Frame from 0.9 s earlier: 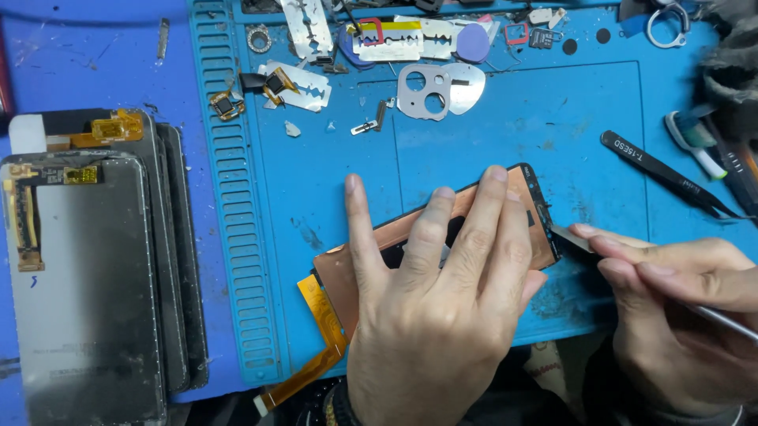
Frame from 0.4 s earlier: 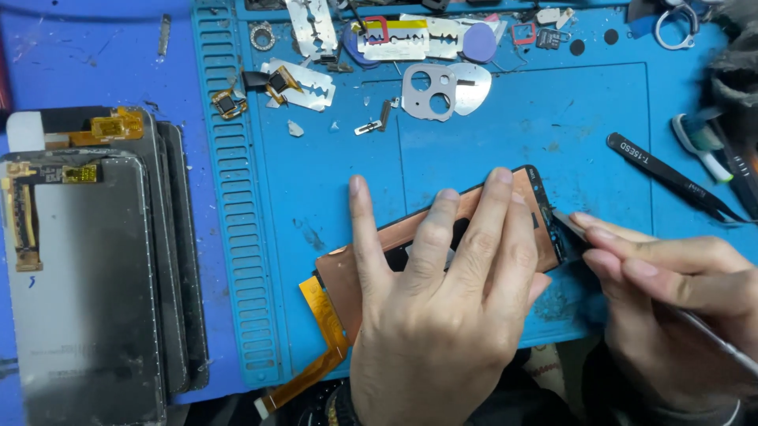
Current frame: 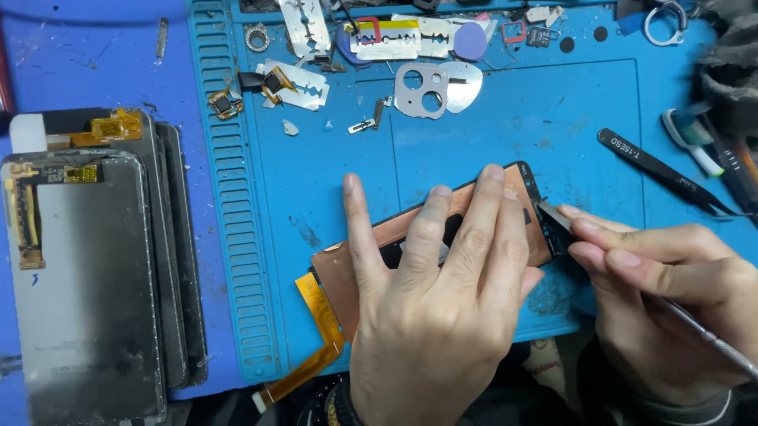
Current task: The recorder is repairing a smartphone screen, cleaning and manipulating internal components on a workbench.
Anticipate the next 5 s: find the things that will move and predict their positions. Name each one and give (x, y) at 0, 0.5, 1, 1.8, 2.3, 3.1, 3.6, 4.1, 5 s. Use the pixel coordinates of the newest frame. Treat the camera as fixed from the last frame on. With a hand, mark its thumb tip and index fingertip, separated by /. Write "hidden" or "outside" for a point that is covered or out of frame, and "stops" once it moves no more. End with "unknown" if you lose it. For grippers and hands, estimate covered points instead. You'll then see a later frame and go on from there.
metal scalpel with silver handle: (670, 306) (683, 313) (683, 319) (678, 310) (673, 310) (685, 299) (683, 309) stops
right hand: (592, 238)/(601, 287) (592, 250)/(604, 274) (601, 243)/(617, 289) (595, 240)/(608, 278) (591, 239)/(598, 277) (594, 235)/(618, 273) (596, 238)/(601, 274) (589, 241)/(617, 280) (591, 237)/(601, 280)

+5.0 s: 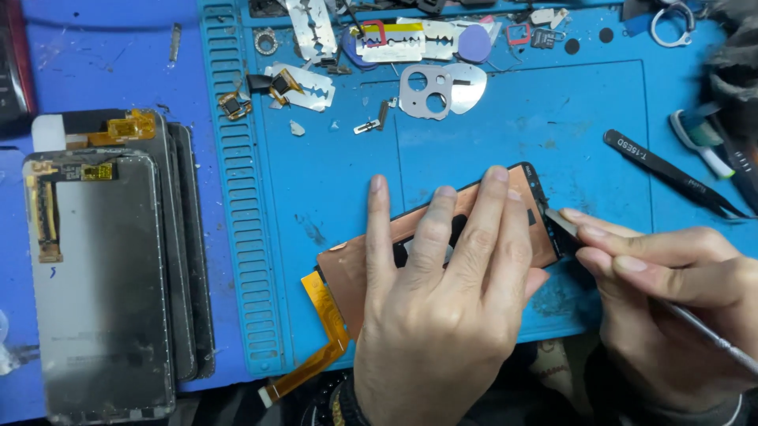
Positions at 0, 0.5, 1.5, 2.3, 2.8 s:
metal scalpel with silver handle: (678, 310) (678, 305) (671, 294) (671, 289) (674, 288)
right hand: (591, 238)/(600, 281) (590, 232)/(617, 275) (582, 237)/(639, 269) (580, 236)/(637, 264) (585, 229)/(632, 264)

